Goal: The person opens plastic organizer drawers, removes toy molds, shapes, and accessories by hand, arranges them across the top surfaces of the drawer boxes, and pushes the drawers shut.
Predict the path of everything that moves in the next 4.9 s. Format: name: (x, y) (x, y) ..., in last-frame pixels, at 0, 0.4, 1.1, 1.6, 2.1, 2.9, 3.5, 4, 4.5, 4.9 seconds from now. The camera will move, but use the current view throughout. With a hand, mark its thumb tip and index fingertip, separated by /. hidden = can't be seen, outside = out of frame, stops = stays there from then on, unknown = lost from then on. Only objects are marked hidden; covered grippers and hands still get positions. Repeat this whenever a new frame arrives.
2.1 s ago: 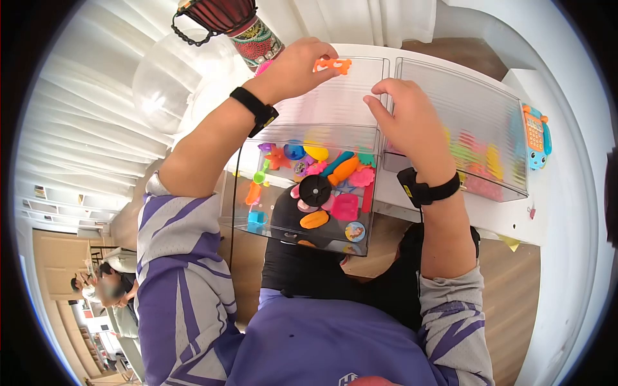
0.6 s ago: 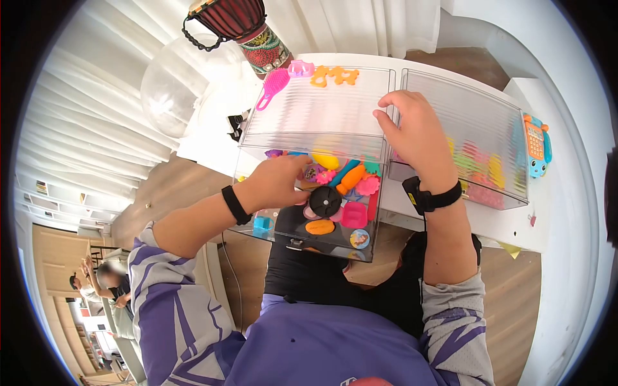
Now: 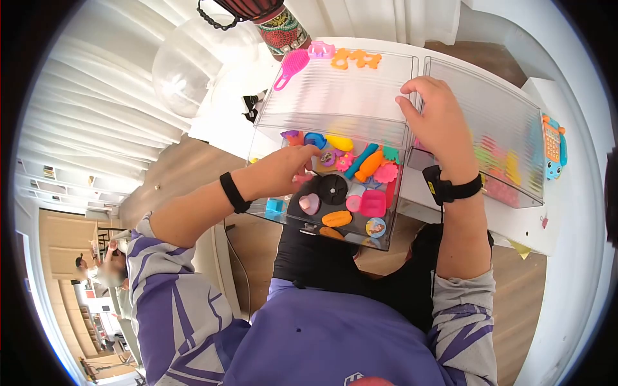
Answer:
small pink toy piece: (303, 178) (307, 171) (305, 82) (317, 72) stops
pink toy popsicle: hidden hidden hidden hidden hidden (278, 192) (287, 184) (333, 130) (351, 123) (354, 126)
left hand: (302, 182)/(318, 157) (306, 178)/(322, 158) (302, 87)/(314, 79) (304, 76)/(316, 71) (272, 183)/(270, 176) (284, 180)/(279, 168) (287, 192)/(279, 182) (332, 144)/(328, 132) (346, 138)/(343, 128) (340, 135)/(338, 121)
right hand: (403, 99)/(409, 93) (403, 99)/(408, 93) (403, 100)/(410, 96) (401, 100)/(408, 96) (401, 100)/(406, 94) (402, 99)/(407, 95) (401, 100)/(408, 97) (372, 114)/(371, 105) (389, 115)/(389, 104) (389, 118)/(391, 113)

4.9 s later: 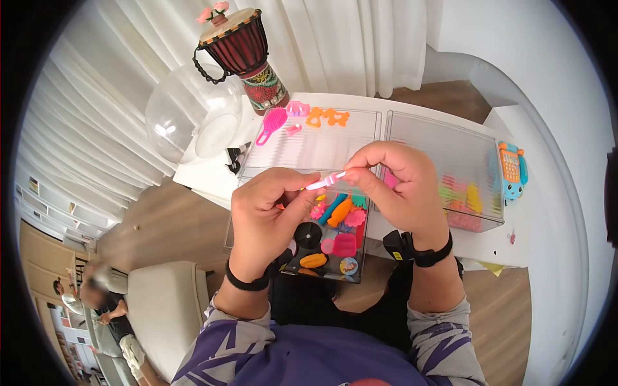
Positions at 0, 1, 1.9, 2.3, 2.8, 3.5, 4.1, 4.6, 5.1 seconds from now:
pink toy popsicle: (325, 181) (322, 179) (330, 194) (337, 200) (339, 201) (342, 216) (323, 211) (322, 191) (321, 168)
blue square mold: (256, 252) (256, 252) (256, 252) (262, 243) (270, 232) (298, 171) (362, 119) stops
orange cutter mold: hidden hidden hidden hidden hidden hidden (347, 120) (336, 117) (328, 116)
left hand: (315, 189)/(313, 178) (262, 206)/(266, 194) (261, 254)/(254, 240) (257, 254)/(252, 245) (264, 244)/(267, 228) (297, 183)/(291, 179) (356, 125)/(359, 120) (340, 123)/(346, 109) (311, 177)/(312, 173)
right hand: (351, 175)/(353, 171) (345, 167)/(349, 170) (342, 187)/(348, 185) (345, 191)/(354, 188) (345, 188)/(354, 186) (340, 203)/(349, 201) (335, 209)/(338, 205) (337, 201)/(339, 198) (342, 161)/(343, 158)

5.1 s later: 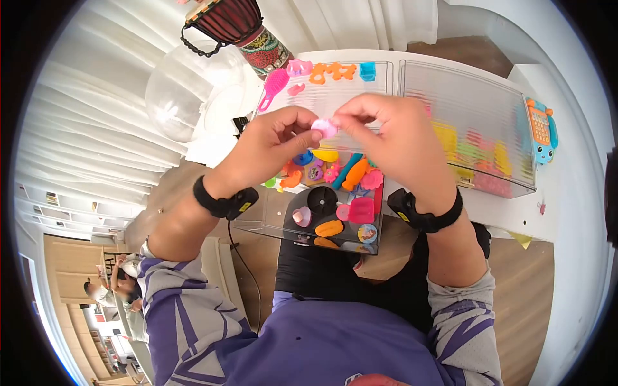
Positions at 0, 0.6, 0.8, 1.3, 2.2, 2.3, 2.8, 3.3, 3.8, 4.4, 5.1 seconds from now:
pink toy popsicle: (324, 126) (256, 123) stops
small brown toy cube: hidden hidden hidden hidden hidden hidden hidden (299, 168) (299, 164) (301, 156) (295, 141)
red-orange maple leaf: (290, 169) (290, 169) (290, 169) (290, 169) (297, 160) (293, 167) (290, 172) (316, 188) (319, 180) stops
left hand: (314, 137)/(317, 134) (254, 116)/(258, 111) (252, 119)/(251, 112) (254, 127)/(249, 117) (283, 176)/(284, 159) (287, 173)/(286, 159) (283, 174)/(287, 164) (292, 181)/(301, 150) (294, 176)/(299, 150) (294, 167)/(300, 136) (290, 154)/(292, 134)
right hand: (344, 116)/(346, 113) (344, 134)/(351, 131) (346, 134)/(351, 131) (373, 114)/(379, 115) (399, 98)/(404, 97) (397, 100)/(402, 98) (399, 100)/(402, 99) (318, 175)/(309, 154) (318, 175)/(314, 156) (319, 161)/(311, 145) (320, 153)/(318, 134)

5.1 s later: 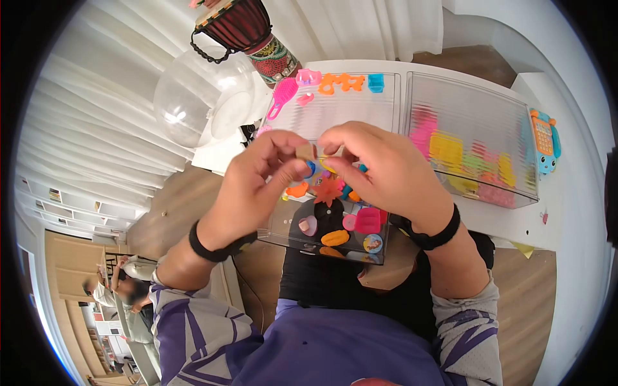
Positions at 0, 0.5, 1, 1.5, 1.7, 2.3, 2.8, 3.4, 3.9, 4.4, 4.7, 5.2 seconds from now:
small brown toy cube: (306, 152) (275, 120) (284, 131) (283, 128) (282, 126) (274, 125) (271, 128) (279, 130) stops
left hand: (300, 165)/(303, 144) (270, 127)/(275, 113) (278, 137)/(284, 110) (279, 134)/(278, 106) (278, 133)/(275, 108) (271, 132)/(272, 120) (274, 131)/(273, 123) (291, 154)/(286, 146) (312, 192)/(310, 189) (334, 186)/(332, 176) (345, 198)/(344, 177) (346, 197)/(345, 175)
right hand: (331, 164)/(329, 146) (371, 127)/(377, 127) (370, 129)/(376, 128) (374, 129)/(377, 126) (374, 128)/(377, 125) (373, 129)/(377, 127) (404, 112)/(407, 112) (417, 109)/(421, 106) stops

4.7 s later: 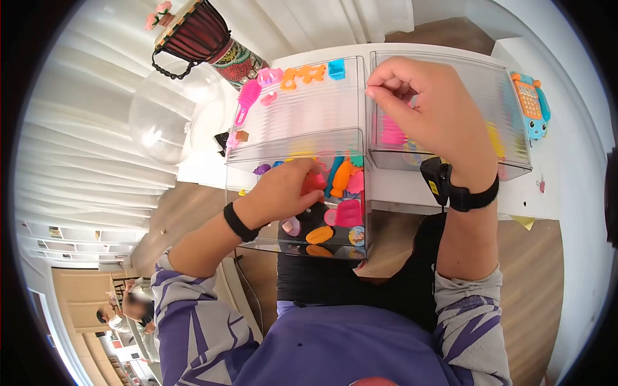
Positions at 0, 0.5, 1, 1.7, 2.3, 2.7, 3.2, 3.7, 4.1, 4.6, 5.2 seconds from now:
orange toy carrot: (342, 178) (342, 178) (342, 178) (342, 178) (342, 178) (344, 188) (336, 196) (307, 180) (338, 168) stops
round pink toy macaron: (330, 217) (330, 217) (330, 217) (330, 217) (330, 217) (330, 217) (330, 217) (330, 217) (330, 217) (328, 214) (280, 169)
teal toy knife: (333, 175) (333, 175) (333, 175) (333, 175) (334, 186) (331, 197) stops
left hand: (321, 194)/(318, 172) (323, 192)/(319, 169) (325, 176)/(320, 161) (322, 175)/(320, 165) (323, 184)/(331, 162) (331, 190)/(351, 169) (323, 211)/(330, 188) (296, 195)/(298, 175) (316, 230)/(327, 213) (326, 227)/(336, 210) (289, 190)/(270, 152)
right hand: (376, 91)/(381, 89) (375, 91)/(381, 87) (377, 91)/(380, 88) (375, 93)/(376, 90) (371, 95)/(375, 91) (372, 95)/(373, 92) (371, 94)/(377, 90) (367, 98)/(372, 93) (366, 99)/(370, 95) (374, 94)/(381, 92) (298, 187)/(287, 158)

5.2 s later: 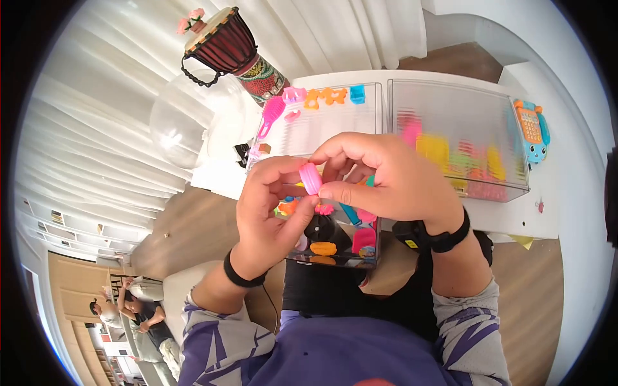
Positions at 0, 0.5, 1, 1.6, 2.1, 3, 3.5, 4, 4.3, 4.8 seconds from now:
round pink toy macaron: (311, 179) (306, 192) (302, 178) (293, 183) (294, 192) (274, 140) (280, 145) stops
left hand: (315, 199)/(303, 163) (307, 204)/(291, 171) (298, 201)/(290, 159) (296, 200)/(285, 161) (307, 213)/(290, 172) (270, 150)/(277, 131) (272, 166)/(281, 143) (290, 243)/(289, 233) (294, 247)/(293, 235) (292, 242)/(295, 231)
right hand: (326, 196)/(318, 170) (308, 213)/(301, 176) (310, 172)/(299, 179) (304, 187)/(297, 169) (303, 203)/(295, 185) (355, 126)/(345, 107) (352, 138)/(347, 124) (357, 154)/(351, 139) (358, 155)/(352, 141) (365, 156)/(358, 142)

